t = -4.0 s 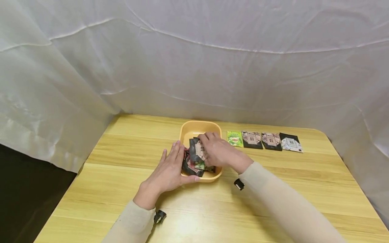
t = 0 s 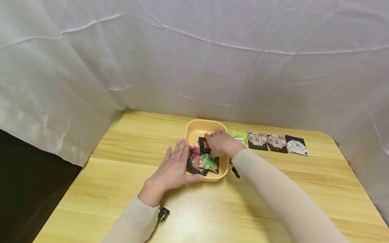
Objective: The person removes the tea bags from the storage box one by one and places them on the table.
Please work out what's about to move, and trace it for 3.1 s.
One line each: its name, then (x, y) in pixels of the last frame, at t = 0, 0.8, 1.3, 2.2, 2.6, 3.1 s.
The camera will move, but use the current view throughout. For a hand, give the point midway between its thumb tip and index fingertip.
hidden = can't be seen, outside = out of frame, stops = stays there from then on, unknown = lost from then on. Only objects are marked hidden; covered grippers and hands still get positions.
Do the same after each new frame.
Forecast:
black and red tea bag: (206, 145) (199, 153) (199, 153) (202, 150) (210, 147) (226, 145)
right hand: (208, 145) (201, 154) (201, 153) (206, 152) (214, 149) (230, 147)

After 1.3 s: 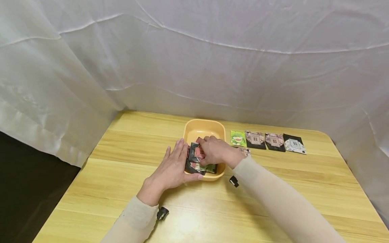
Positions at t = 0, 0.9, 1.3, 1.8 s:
black and red tea bag: (198, 153) (200, 149) (208, 147) (224, 145)
right hand: (200, 152) (204, 151) (212, 149) (228, 146)

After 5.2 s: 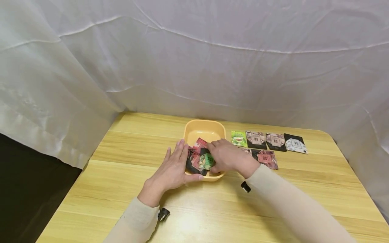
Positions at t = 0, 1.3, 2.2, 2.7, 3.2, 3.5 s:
black and green tea bag: (207, 161) (205, 156) (205, 156) (204, 155) (205, 151) (217, 145)
right hand: (209, 158) (205, 155) (205, 154) (205, 154) (206, 150) (218, 144)

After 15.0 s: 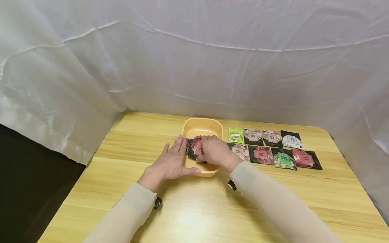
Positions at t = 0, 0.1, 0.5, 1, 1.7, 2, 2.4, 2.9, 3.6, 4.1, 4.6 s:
black and rose tea bag: (196, 148) (196, 148) (196, 148) (196, 148) (202, 140) (217, 136) (233, 150) (235, 170) (234, 171) stops
right hand: (201, 150) (201, 152) (201, 152) (201, 151) (207, 142) (221, 139) (239, 154) (238, 172) (237, 172) (237, 172) (228, 149)

